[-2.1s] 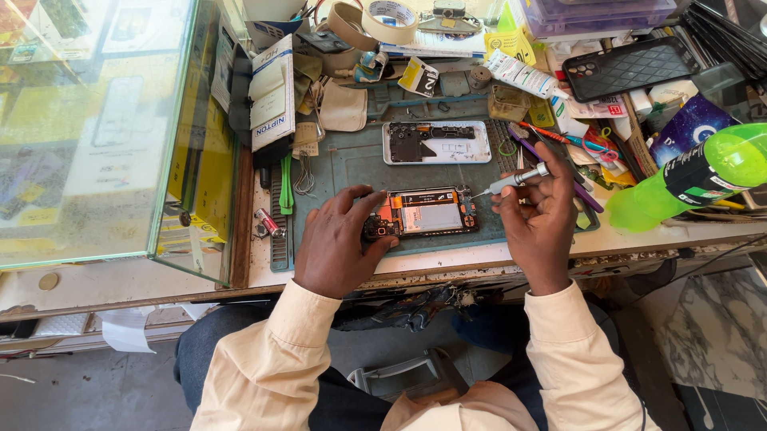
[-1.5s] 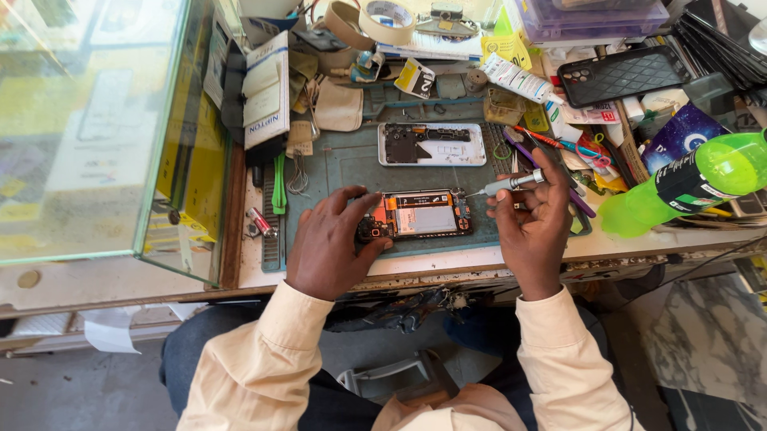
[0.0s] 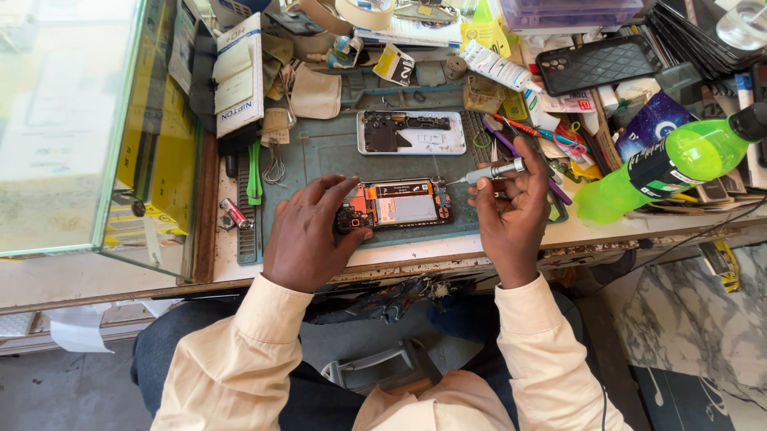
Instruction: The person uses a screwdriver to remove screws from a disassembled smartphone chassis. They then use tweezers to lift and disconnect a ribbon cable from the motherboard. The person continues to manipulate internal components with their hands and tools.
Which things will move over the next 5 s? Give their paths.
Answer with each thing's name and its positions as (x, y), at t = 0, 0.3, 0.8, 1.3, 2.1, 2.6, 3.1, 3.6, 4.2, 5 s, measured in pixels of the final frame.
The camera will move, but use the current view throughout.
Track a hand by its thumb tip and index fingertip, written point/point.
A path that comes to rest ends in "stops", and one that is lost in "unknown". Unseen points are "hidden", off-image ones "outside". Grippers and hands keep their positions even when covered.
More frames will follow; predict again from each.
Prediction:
silver precision screwdriver: (487, 174) (486, 174) (487, 174) (485, 172) (483, 173) (486, 174) (500, 176) (514, 179) (479, 197) (480, 204)
right hand: (483, 181)/(520, 142) (480, 181)/(516, 140) (480, 184)/(515, 143) (482, 180)/(513, 137) (480, 181)/(512, 139) (482, 180)/(517, 141) (494, 178)/(537, 143) (499, 185)/(528, 138) (461, 194)/(454, 177) (450, 195)/(457, 157)

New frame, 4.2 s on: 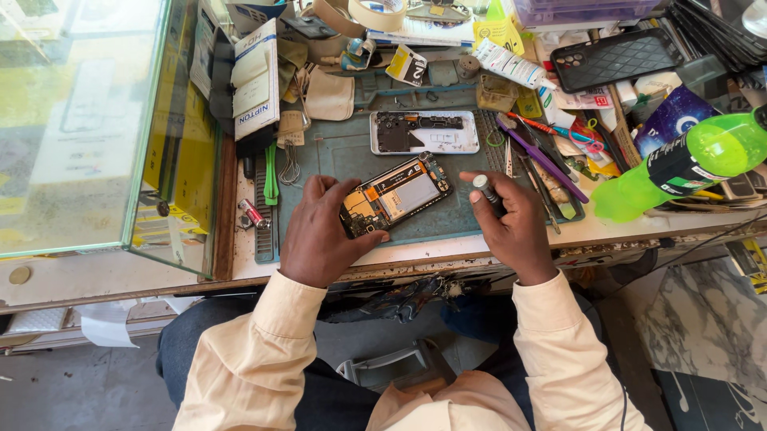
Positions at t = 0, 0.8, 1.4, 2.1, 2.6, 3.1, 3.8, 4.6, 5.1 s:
opened smartphone chassis with exposed battery: (395, 195) (408, 195) (411, 199) (410, 200) (411, 200) (410, 200) (411, 202) (417, 207) (417, 209)
silver precision screwdriver: (490, 195) (491, 202) (496, 208) (495, 209) (496, 211) (495, 211) (497, 212) (498, 198) (497, 198)
left hand: (381, 239)/(354, 180) (389, 235)/(373, 174) (373, 190)/(378, 174) (377, 189)/(380, 181) (379, 189)/(380, 183) (375, 192)/(381, 185) (382, 189)/(383, 186) (390, 202)/(386, 195) (391, 204)/(387, 198)
right hand: (472, 192)/(464, 175) (460, 193)/(468, 155) (456, 204)/(469, 160) (454, 205)/(468, 163) (456, 206)/(468, 165) (455, 207)/(467, 166) (456, 207)/(468, 167) (466, 198)/(461, 188) (467, 200)/(461, 191)

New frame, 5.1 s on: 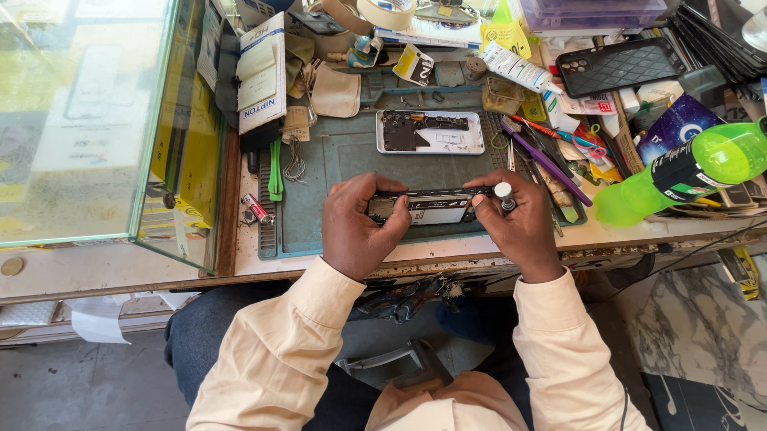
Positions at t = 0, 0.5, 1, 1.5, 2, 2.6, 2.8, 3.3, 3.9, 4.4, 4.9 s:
silver precision screwdriver: (506, 199) (504, 193) (501, 193) (500, 192) (498, 191) (496, 192) (495, 191) (495, 191) (487, 199) stops
right hand: (475, 199)/(470, 190) (473, 199)/(471, 194) (466, 205)/(469, 196) (469, 202)/(471, 197) (468, 201)/(473, 197) (463, 204)/(471, 197) (465, 203)/(473, 198) (467, 202)/(474, 199) (458, 204)/(462, 197) stops

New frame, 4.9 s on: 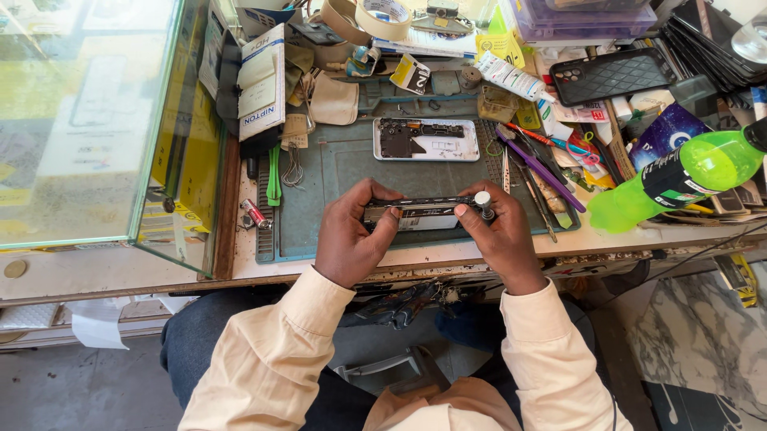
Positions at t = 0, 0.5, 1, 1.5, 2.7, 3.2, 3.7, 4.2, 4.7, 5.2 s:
left hand: (394, 209)/(395, 204) (388, 209)/(389, 206) (391, 212)/(392, 207) (400, 212)/(394, 206) (399, 209)/(394, 207) (401, 209)/(396, 205) (400, 208)/(396, 204) (406, 212)/(397, 205) stops

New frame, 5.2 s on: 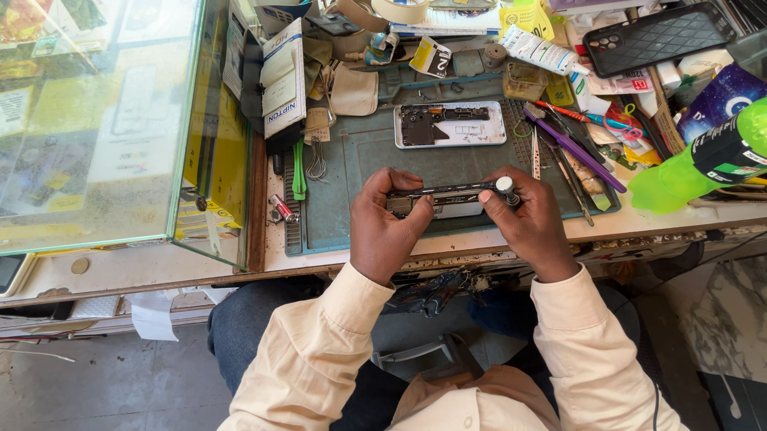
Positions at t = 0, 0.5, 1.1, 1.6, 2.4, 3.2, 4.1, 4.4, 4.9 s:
opened smartphone chassis with exposed battery: (446, 201) (442, 198) (432, 194) stops
silver precision screwdriver: (508, 193) (505, 192) (509, 184) (498, 184) (496, 185) (535, 174) (531, 194) (546, 196) (538, 187)
left hand: (427, 198)/(415, 193) (422, 197)/(411, 177) (370, 202)/(384, 159) (372, 214)/(389, 158) (361, 212)/(356, 170) (393, 231)/(369, 153) (406, 216)/(375, 163) (408, 230)/(387, 163) (406, 229)/(389, 165)
right hand: (481, 194)/(484, 191) (479, 189)/(481, 182) (476, 182)/(482, 158) (466, 189)/(478, 156) (464, 189)/(477, 160) (525, 167)/(504, 170) (531, 174)/(504, 181) (580, 173)/(534, 178) (571, 172)/(532, 176)

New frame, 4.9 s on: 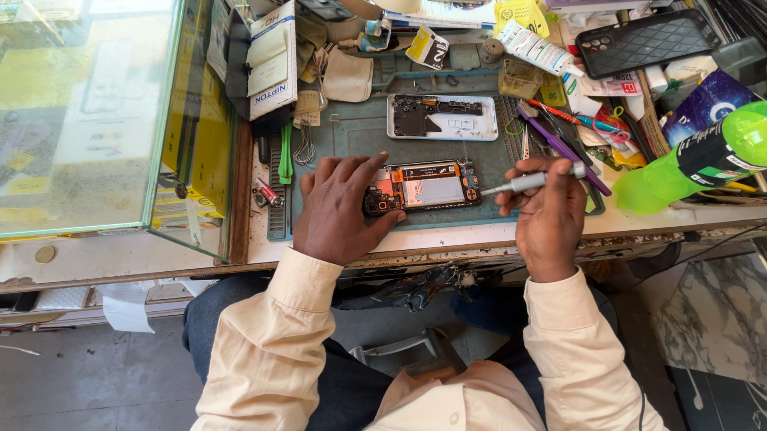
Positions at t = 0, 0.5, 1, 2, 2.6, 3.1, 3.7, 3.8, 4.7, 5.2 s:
silver precision screwdriver: (532, 181) (521, 175) (512, 177) (516, 175) (514, 175) (514, 176) (514, 176) (515, 176) (533, 172) (519, 175)
left hand: (398, 218)/(383, 152) (401, 217)/(384, 155) (398, 219)/(386, 159) (402, 218)/(394, 192) (401, 218)/(391, 198) (402, 217)/(393, 194) (403, 216)/(395, 192) (404, 216)/(395, 192) (399, 208)/(393, 158) (367, 192)/(389, 153)
right hand: (566, 166)/(526, 169) (496, 180)/(518, 145) (489, 180)/(529, 135) (495, 177)/(542, 126) (494, 178)/(539, 127) (495, 180)/(536, 129) (494, 179)/(536, 128) (495, 178)/(537, 127) (521, 170)/(557, 125) (507, 176)/(543, 129)

